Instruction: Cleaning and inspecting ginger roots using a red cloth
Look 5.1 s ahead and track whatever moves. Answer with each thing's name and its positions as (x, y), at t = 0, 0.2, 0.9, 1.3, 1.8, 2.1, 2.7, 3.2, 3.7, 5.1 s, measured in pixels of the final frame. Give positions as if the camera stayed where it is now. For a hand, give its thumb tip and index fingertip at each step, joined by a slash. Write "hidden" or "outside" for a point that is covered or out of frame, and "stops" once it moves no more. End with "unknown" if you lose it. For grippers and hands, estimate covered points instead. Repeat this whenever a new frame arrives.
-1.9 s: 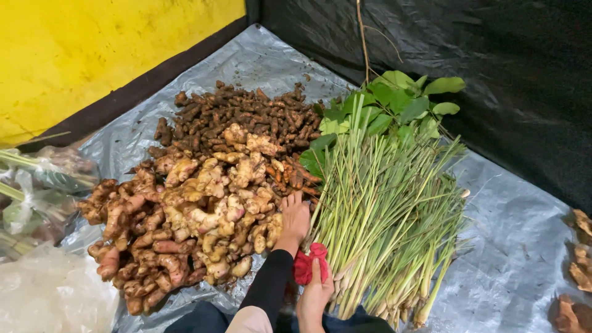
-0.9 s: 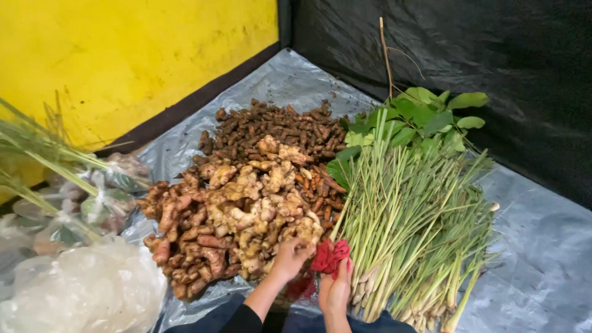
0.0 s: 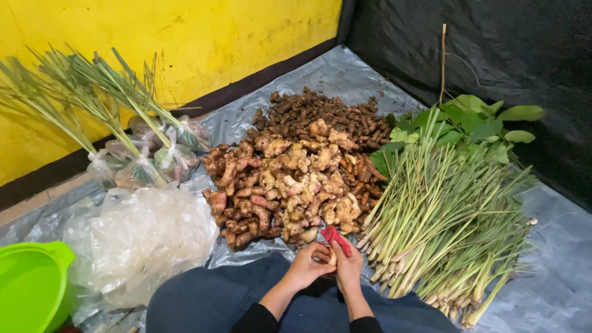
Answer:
red cloth: (336, 240) (344, 248) (339, 242) (328, 246) (331, 249) (342, 246) (334, 246) (346, 256) (356, 251) (355, 243)
small ginger piece: (331, 258) (329, 247) (327, 249) (317, 237) (320, 247) (331, 249) (324, 250) (329, 250) (317, 212) hidden
left hand: (335, 268)/(328, 256) (327, 253)/(328, 244) (326, 252)/(326, 249) (322, 245)/(319, 234) (320, 242)/(325, 241) (329, 251)/(332, 246) (328, 254)/(328, 238) (322, 252)/(327, 247) (326, 211)/(323, 205) (338, 169)/(327, 156)
right hand: (333, 241)/(336, 235) (351, 238)/(347, 231) (344, 241)/(343, 236) (328, 244)/(333, 240) (326, 248)/(329, 240) (340, 241)/(344, 238) (331, 246)/(336, 238) (358, 243)/(357, 241) (372, 242)/(373, 240) (370, 237)/(370, 233)

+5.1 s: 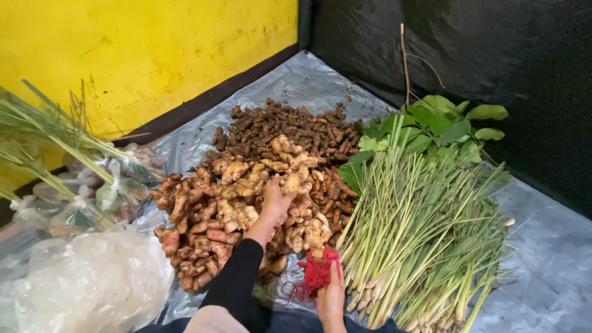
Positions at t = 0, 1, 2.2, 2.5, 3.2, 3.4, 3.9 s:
red cloth: (320, 271) (311, 272) (322, 272) (321, 278) (302, 280) (316, 275) (310, 280)
large knobby ginger root: (296, 177) (289, 296) (293, 287) (293, 286) (282, 298) (289, 301) (288, 290)
left hand: (295, 191)/(283, 177) (293, 309)/(289, 286) (281, 286)/(267, 271) (276, 282)/(288, 280) (274, 280)/(288, 307) (280, 283)/(288, 312) (286, 293)/(276, 272)
right hand: (335, 264)/(336, 257) (308, 276)/(312, 263) (324, 270)/(325, 264) (328, 270)/(328, 261) (298, 282)/(303, 274) (312, 275)/(314, 270) (310, 273)/(310, 272)

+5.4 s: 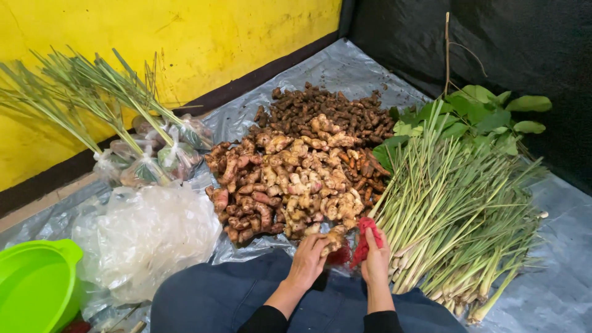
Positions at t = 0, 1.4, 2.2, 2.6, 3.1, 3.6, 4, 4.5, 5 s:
red cloth: (364, 239) (359, 240) (351, 244) (349, 246) (348, 241) (347, 237) (344, 233) (349, 231) (354, 238)
large knobby ginger root: (334, 240) (336, 243) (326, 227) (319, 166) hidden hidden hidden hidden hidden
medium ginger root: (342, 140) (342, 140) (342, 140) (342, 140) (342, 140) (342, 140) (342, 140) (351, 142) (316, 221)
left hand: (325, 252)/(329, 241) (333, 248)/(327, 240) (328, 229)/(324, 223) (333, 176)/(320, 165) (331, 165)/(323, 169) (337, 146)/(330, 137) (333, 151)/(333, 133) (344, 149)/(344, 141) (322, 229)/(316, 220)
right hand: (369, 229)/(370, 229) (362, 233)/(364, 238) (354, 234)/(360, 242) (354, 234)/(359, 238) (352, 229)/(355, 231) (351, 226)/(354, 231) (350, 225)/(348, 224) (359, 228)/(360, 219) (364, 231)/(365, 224)

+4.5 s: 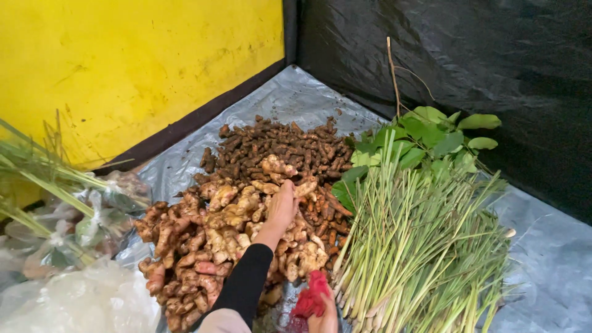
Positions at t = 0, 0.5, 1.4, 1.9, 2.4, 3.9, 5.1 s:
red cloth: (312, 296) (316, 309) (302, 317) (286, 317) (313, 311) (308, 313) (320, 319)
medium ginger root: (303, 189) (271, 293) (281, 327) (270, 315) (284, 326) outside (297, 320)
left hand: (295, 199)/(293, 191) (277, 306)/(269, 294) outside/(282, 324) (279, 331)/(272, 319) outside/(274, 330) outside (289, 330)/(292, 318)
right hand: (323, 292)/(323, 277) (327, 300)/(328, 288) (302, 307)/(305, 307) (280, 323)/(288, 299) (313, 301)/(314, 297) (304, 316)/(306, 314) (316, 312)/(309, 307)

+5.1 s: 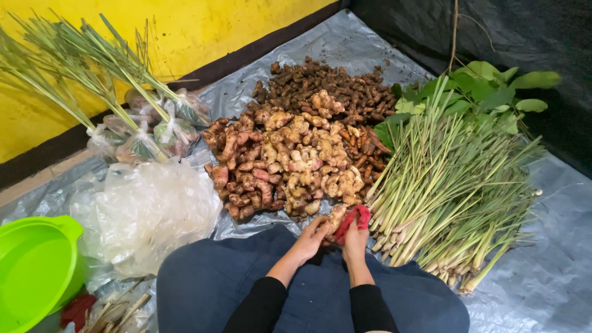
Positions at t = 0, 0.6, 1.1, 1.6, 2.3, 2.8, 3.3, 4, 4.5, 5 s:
red cloth: (354, 221) (332, 219) (353, 223) (343, 217) (347, 221) (365, 219) (337, 218) (353, 238) (349, 223) (348, 233)
medium ginger root: (333, 222) (310, 214) (325, 219) (324, 222) (323, 222) (334, 230) (317, 214) (336, 226) (327, 233) (328, 224)
left hand: (328, 224)/(330, 218) (317, 210)/(316, 209) (321, 217)/(320, 211) (328, 227)/(322, 211) (328, 233)/(323, 217) (337, 238)/(334, 223) (323, 223)/(315, 213) (336, 236)/(330, 221) (327, 219)/(332, 233) (322, 214)/(324, 233)
right hand: (352, 215)/(346, 211) (328, 222)/(330, 217) (357, 215)/(353, 213) (336, 220)/(339, 221) (342, 212)/(338, 212) (359, 216)/(359, 213) (344, 214)/(346, 213) (353, 228)/(355, 218) (343, 214)/(343, 219) (362, 213)/(350, 224)

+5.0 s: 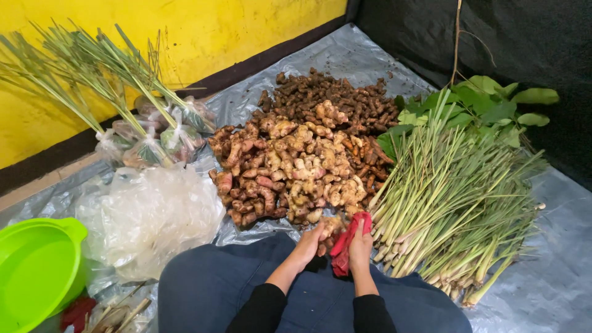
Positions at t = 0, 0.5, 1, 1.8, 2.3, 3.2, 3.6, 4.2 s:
red cloth: (350, 240) (346, 238) (353, 243) (345, 234) (341, 236) (350, 218) (349, 214) (346, 212)
medium ginger root: (329, 231) (332, 231) (307, 168) hidden hidden hidden hidden hidden
left hand: (324, 221)/(326, 240) (329, 228)/(328, 246) (315, 174)/(301, 165) (302, 217)/(300, 205) (317, 223)/(318, 226) (325, 188)/(325, 188) (333, 133)/(331, 123) (328, 134)/(321, 114)
right hand: (363, 220)/(352, 231) (348, 222)/(344, 230) (366, 222)/(359, 232) (354, 231)/(356, 235) (355, 232)/(353, 225) (364, 214)/(363, 206) (358, 213)/(359, 204) (360, 211)/(360, 203)

